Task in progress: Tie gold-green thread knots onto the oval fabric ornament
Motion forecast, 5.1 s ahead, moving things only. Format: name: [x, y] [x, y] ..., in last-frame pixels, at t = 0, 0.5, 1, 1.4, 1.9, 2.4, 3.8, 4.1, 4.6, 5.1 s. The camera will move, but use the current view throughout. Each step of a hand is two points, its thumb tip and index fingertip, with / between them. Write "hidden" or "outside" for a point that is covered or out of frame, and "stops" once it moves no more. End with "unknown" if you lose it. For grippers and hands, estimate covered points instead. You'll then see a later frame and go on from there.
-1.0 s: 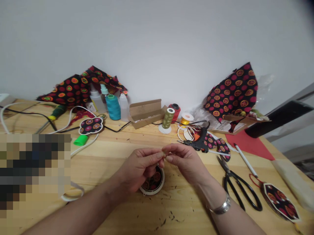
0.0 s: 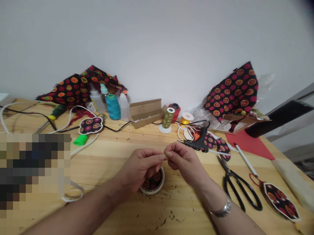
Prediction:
small gold-green thread bundle: [165, 154] [165, 154] [166, 154] [162, 150] [160, 147] [172, 164] [158, 143] [161, 148] [165, 153] [164, 153]
left hand: [166, 156]/[164, 166] [164, 155]/[167, 161] [166, 156]/[167, 159] [160, 149]/[161, 153] [160, 148]/[160, 151] [170, 165]/[172, 169] [157, 145]/[157, 151] [160, 149]/[159, 156] [164, 154]/[161, 165] [164, 152]/[161, 161]
right hand: [166, 153]/[168, 156] [167, 153]/[168, 156] [167, 152]/[168, 156] [164, 155]/[160, 153] [163, 162]/[159, 162] [173, 153]/[171, 158] [158, 168]/[162, 173] [164, 164]/[162, 165] [168, 151]/[167, 155] [168, 152]/[163, 154]

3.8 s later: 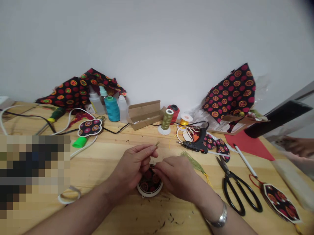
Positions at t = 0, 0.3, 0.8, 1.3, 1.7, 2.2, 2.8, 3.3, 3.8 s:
small gold-green thread bundle: [157, 145] [160, 150] [163, 155] [163, 155] [162, 154] [162, 152] [161, 153] [162, 154] [165, 158]
left hand: [156, 147]/[156, 153] [158, 151]/[157, 158] [163, 156]/[160, 167] [163, 154]/[160, 163] [161, 153]/[160, 163] [161, 152]/[159, 162] [161, 153]/[161, 162] [162, 155]/[163, 163] [161, 161]/[169, 162]
right hand: [157, 170]/[160, 175] [163, 166]/[160, 167] [166, 153]/[165, 156] [167, 154]/[162, 156] [164, 156]/[163, 155] [165, 154]/[160, 154] [164, 154]/[162, 154] [164, 154]/[163, 154] [166, 158]/[165, 160]

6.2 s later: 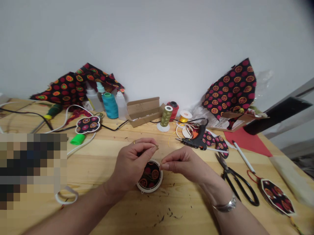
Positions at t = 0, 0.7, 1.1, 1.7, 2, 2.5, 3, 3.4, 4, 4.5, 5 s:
small gold-green thread bundle: [158, 147] [160, 150] [160, 149] [159, 149] [159, 150] [160, 149] [158, 148] [158, 147] [166, 160] [164, 154] [160, 149]
left hand: [154, 148]/[157, 151] [157, 152]/[162, 154] [155, 150]/[159, 152] [156, 151]/[160, 152] [156, 151]/[160, 154] [157, 150]/[160, 154] [157, 150]/[161, 150] [157, 147]/[159, 151] [166, 162]/[166, 171] [161, 156]/[159, 167] [160, 150]/[155, 161]
right hand: [162, 168]/[160, 172] [160, 156]/[162, 138] [162, 153]/[162, 154] [163, 153]/[160, 155] [162, 154]/[158, 156] [164, 154]/[158, 154] [164, 155]/[160, 155] [161, 160]/[157, 158] [168, 156]/[164, 158] [163, 154]/[165, 157] [163, 152]/[164, 155]

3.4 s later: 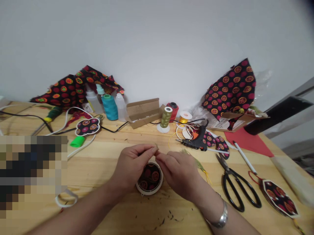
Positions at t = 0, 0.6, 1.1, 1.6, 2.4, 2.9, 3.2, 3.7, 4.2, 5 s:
small gold-green thread bundle: [158, 148] [166, 162] [164, 156] [160, 151] [158, 147] [158, 146] [157, 147] [158, 147] [159, 149] [160, 149]
left hand: [157, 148]/[159, 153] [166, 164]/[166, 173] [161, 158]/[159, 169] [160, 152]/[155, 163] [157, 148]/[155, 159] [158, 148]/[154, 158] [158, 148]/[154, 159] [157, 147]/[156, 157] [159, 150]/[155, 160] [159, 150]/[156, 160]
right hand: [161, 162]/[157, 160] [168, 158]/[164, 160] [163, 156]/[165, 158] [163, 154]/[164, 156] [160, 163]/[158, 165] [158, 172]/[156, 177] [157, 173]/[154, 179] [156, 173]/[156, 184] [163, 160]/[159, 162] [164, 154]/[162, 157]

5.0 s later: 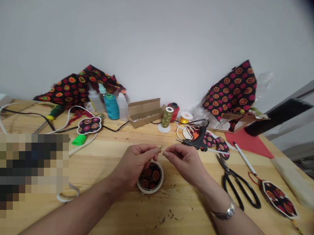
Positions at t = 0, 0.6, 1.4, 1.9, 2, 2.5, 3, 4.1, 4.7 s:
small gold-green thread bundle: [161, 148] [160, 147] [158, 144] [157, 143] [157, 143] [156, 141] [161, 146] [162, 149] [162, 149]
left hand: [160, 149]/[157, 159] [159, 149]/[157, 159] [158, 147]/[157, 156] [157, 145]/[155, 154] [157, 145]/[155, 154] [156, 144]/[155, 151] [160, 149]/[160, 157] [160, 151]/[163, 155] [161, 151]/[163, 156]
right hand: [165, 153]/[163, 157] [162, 157]/[158, 162] [165, 153]/[163, 157] [162, 157]/[158, 160] [162, 158]/[158, 160] [159, 164]/[156, 168] [171, 148]/[168, 150] [167, 150]/[165, 151] [166, 154]/[163, 154]

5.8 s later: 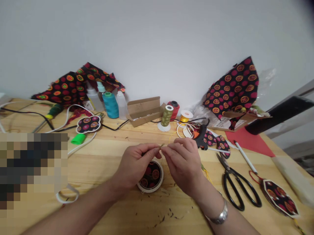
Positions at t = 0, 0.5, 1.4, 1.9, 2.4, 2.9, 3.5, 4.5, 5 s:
small gold-green thread bundle: [161, 147] [160, 146] [160, 147] [160, 145] [159, 145] [159, 147] [166, 156] [161, 149] [159, 146]
left hand: [159, 149]/[163, 151] [159, 148]/[161, 152] [158, 147]/[157, 157] [157, 146]/[156, 156] [157, 146]/[156, 155] [157, 147]/[157, 154] [164, 157]/[163, 166] [159, 148]/[159, 160] [156, 145]/[156, 155]
right hand: [166, 151]/[162, 152] [167, 153]/[160, 151] [161, 153]/[158, 145] [162, 153]/[158, 159] [161, 154]/[155, 159] [165, 160]/[161, 161] [166, 149]/[165, 152] [162, 154]/[156, 147] [162, 151]/[161, 151]

